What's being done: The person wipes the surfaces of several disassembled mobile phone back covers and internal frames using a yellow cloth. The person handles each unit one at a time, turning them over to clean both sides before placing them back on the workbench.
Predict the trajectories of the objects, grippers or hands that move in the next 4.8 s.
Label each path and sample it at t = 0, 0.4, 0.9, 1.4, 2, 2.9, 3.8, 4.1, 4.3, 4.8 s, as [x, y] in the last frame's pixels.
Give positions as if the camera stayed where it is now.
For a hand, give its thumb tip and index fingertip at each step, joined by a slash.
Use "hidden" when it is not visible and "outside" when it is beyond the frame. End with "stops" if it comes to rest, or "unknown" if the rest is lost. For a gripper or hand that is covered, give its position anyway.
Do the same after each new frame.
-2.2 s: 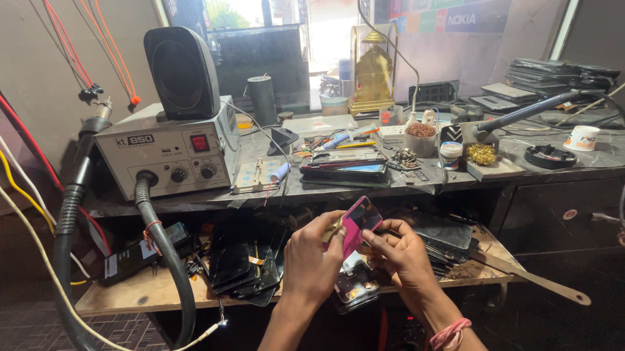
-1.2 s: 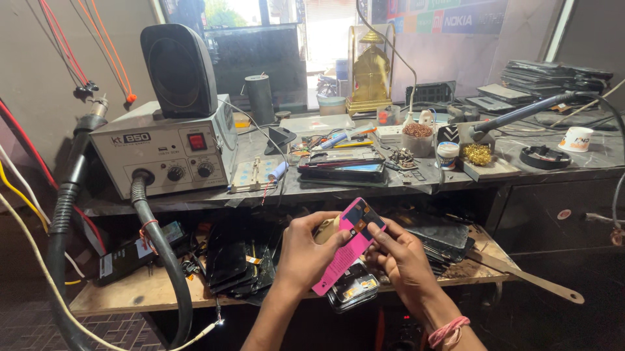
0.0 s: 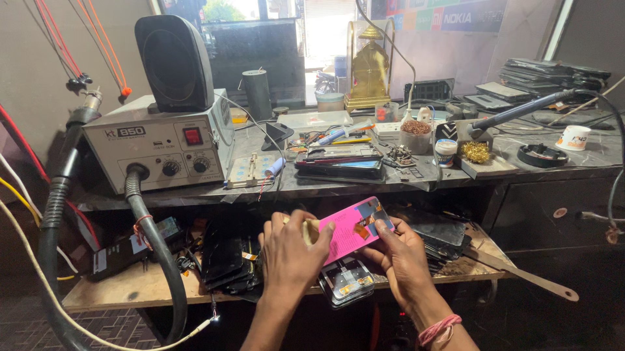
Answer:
yellow cloth: [310, 231] [304, 224] [377, 225] [367, 221] [323, 227] [320, 227] [299, 231] [309, 229] [304, 236] hidden
pink-backed phone screen: [347, 231] [354, 234] [354, 227] [351, 227] [353, 232] [351, 235] [353, 232] [353, 236] [349, 240] [237, 253]
left hand: [330, 229]/[310, 224] [321, 217]/[312, 210] [360, 239]/[365, 221] [372, 244]/[362, 231] [323, 239]/[316, 236] [326, 238]/[317, 236] [288, 225]/[295, 220] [348, 225]/[307, 215] [336, 227]/[334, 225] [254, 252]/[255, 227]
right hand: [380, 221]/[375, 218] [364, 229]/[365, 228] [374, 234]/[369, 219] [380, 223]/[371, 218] [374, 224]/[366, 225] [371, 228]/[363, 227] [383, 225]/[374, 218] [385, 226]/[377, 220] [382, 226]/[374, 221] [383, 224]/[373, 213]

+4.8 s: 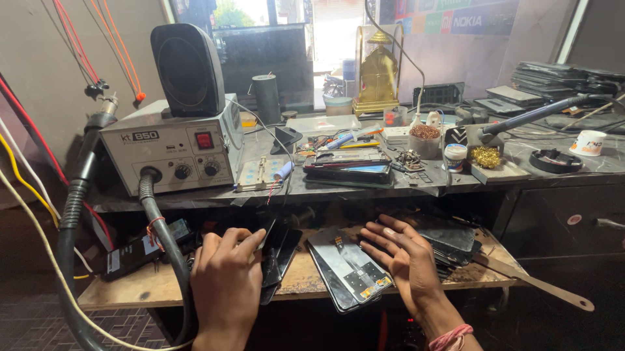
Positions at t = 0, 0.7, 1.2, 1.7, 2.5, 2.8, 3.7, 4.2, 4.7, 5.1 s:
yellow cloth: hidden hidden hidden hidden [309, 231] [379, 234] [363, 234] [330, 224] [330, 225] [337, 221]
silver-backed phone screen: [350, 265] [350, 265] [345, 264] [345, 252] [356, 240] [349, 241] [349, 237] [355, 239] [359, 236] [354, 241]
left hand: [261, 255]/[263, 231] [265, 271]/[245, 241] [326, 240]/[306, 239] [318, 225]/[305, 228] [299, 231]/[305, 217] [372, 249]/[379, 236] [367, 254]/[366, 236] [333, 235]/[329, 227] [332, 238]/[331, 229] [333, 242]/[335, 228]
right hand: [390, 230]/[380, 218] [378, 236]/[371, 224] [332, 285]/[342, 234] [337, 281]/[348, 229] [380, 233]/[372, 234] [393, 225]/[376, 231] [390, 222]/[370, 234] [377, 234]/[365, 235] [382, 230]/[372, 230] [377, 235]/[369, 236]

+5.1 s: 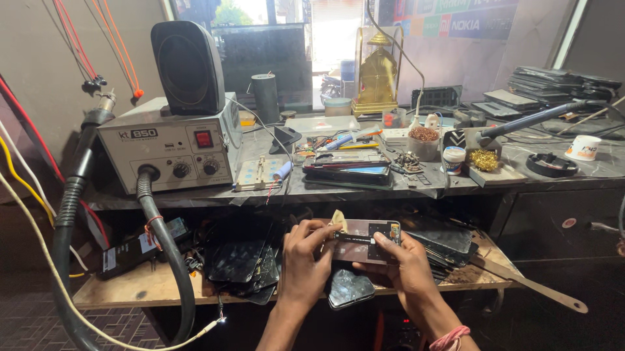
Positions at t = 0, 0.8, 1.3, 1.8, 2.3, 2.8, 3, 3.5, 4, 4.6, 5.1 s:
yellow cloth: [338, 221] [315, 222] [352, 231] [337, 229] [338, 247] [303, 231] [301, 228] [308, 231] [367, 220] [375, 225] [378, 231]
silver-backed phone screen: [357, 241] [357, 240] [355, 245] [358, 245] [353, 246] [345, 248] [345, 247] [344, 236] [336, 238] stops
left hand: [334, 242]/[336, 228] [316, 235]/[313, 226] [339, 262]/[348, 248] [332, 252]/[339, 236] [341, 257]/[342, 244] [312, 232]/[311, 220] [302, 228]/[309, 214] [294, 232]/[312, 218] [365, 235]/[367, 225] [372, 241]/[377, 224] [371, 248]/[375, 238]
right hand: [378, 235]/[369, 236] [380, 234]/[368, 235] [378, 238]/[366, 234] [381, 234]/[371, 233] [391, 224]/[374, 223] [375, 229]/[371, 237] [378, 224]/[372, 232] [377, 231]/[370, 234] [385, 232]/[370, 228] stops

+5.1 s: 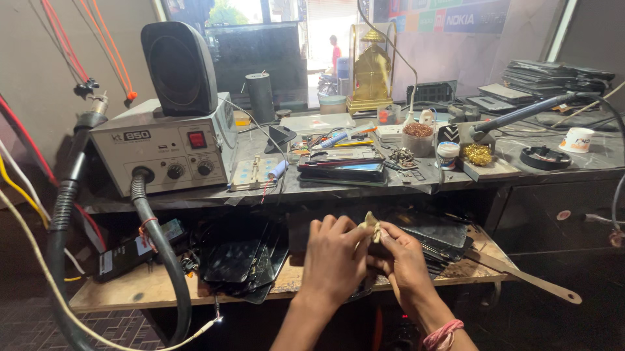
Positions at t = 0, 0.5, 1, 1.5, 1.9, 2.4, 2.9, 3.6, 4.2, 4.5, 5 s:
yellow cloth: [372, 226] [352, 205] [356, 224] [348, 228] [348, 236] [363, 235] [327, 234] [331, 209] [329, 208] [354, 225] [334, 207]
silver-backed phone screen: [334, 234] [333, 237] [336, 227] [338, 224] [340, 228] [337, 224] [340, 221] [339, 226] stops
left hand: [365, 244]/[370, 233] [352, 217]/[353, 207] [354, 238]/[355, 232] [339, 232]/[341, 228] [337, 226]/[338, 219] [366, 247]/[355, 232] [322, 237]/[319, 226] [335, 217]/[334, 210] [331, 220]/[332, 211] [355, 233]/[355, 223] [338, 215]/[338, 207]
right hand: [382, 229]/[365, 222] [374, 231]/[357, 223] [383, 228]/[366, 225] [383, 226]/[368, 223] [381, 226]/[366, 222] [380, 228]/[371, 224] [384, 226]/[376, 221] [369, 235]/[366, 224] stops

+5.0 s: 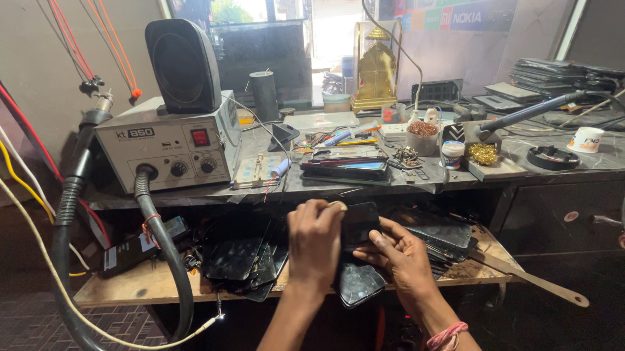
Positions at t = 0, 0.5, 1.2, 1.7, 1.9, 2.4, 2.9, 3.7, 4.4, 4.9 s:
yellow cloth: [337, 206] [303, 221] [302, 224] [343, 255] [325, 255] [262, 253] [301, 236] [298, 216] [304, 221] [301, 224]
silver-backed phone screen: [341, 225] [340, 222] [341, 222] [339, 231] [327, 228] [242, 241] [229, 251] stops
smudged black phone screen: [357, 278] [357, 278] [357, 278] [357, 278] [357, 278] [357, 278] [357, 278] [351, 251] [344, 247] [354, 243]
left hand: [341, 214]/[341, 206] [305, 230]/[304, 221] [305, 234]/[302, 223] [337, 259]/[346, 238] [317, 262]/[322, 236] [255, 255]/[261, 236] [301, 242]/[300, 243] [318, 216]/[299, 220] [317, 217]/[310, 218] [315, 219]/[319, 237]
right hand: [373, 233]/[368, 219] [380, 229]/[377, 218] [386, 228]/[383, 219] [387, 226]/[377, 216] [391, 223]/[379, 218] [388, 223]/[380, 213] [353, 246]/[357, 222] [335, 295]/[344, 215] [334, 277]/[356, 215] [337, 266]/[363, 214]

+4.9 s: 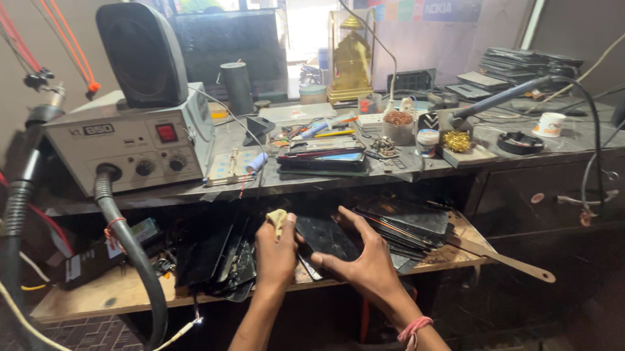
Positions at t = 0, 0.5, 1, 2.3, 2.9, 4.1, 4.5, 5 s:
yellow cloth: [277, 220] [269, 220] [303, 216] [348, 221] [327, 208] [355, 207] [323, 203] [356, 215]
smudged black phone screen: [325, 240] [322, 228] [325, 230] [330, 233] [324, 228] [315, 227] [325, 228] [317, 227]
left hand: [292, 214]/[297, 232] [290, 213]/[294, 231] [297, 229]/[300, 211] [351, 263]/[349, 222] [346, 251]/[323, 209] [361, 249]/[349, 211] [334, 237]/[317, 204] [364, 260]/[357, 219]
right hand: [315, 261]/[341, 208] [337, 239]/[342, 218] [360, 221]/[348, 220] [369, 214]/[346, 215] [368, 211]/[347, 213] [372, 215]/[354, 211] stops

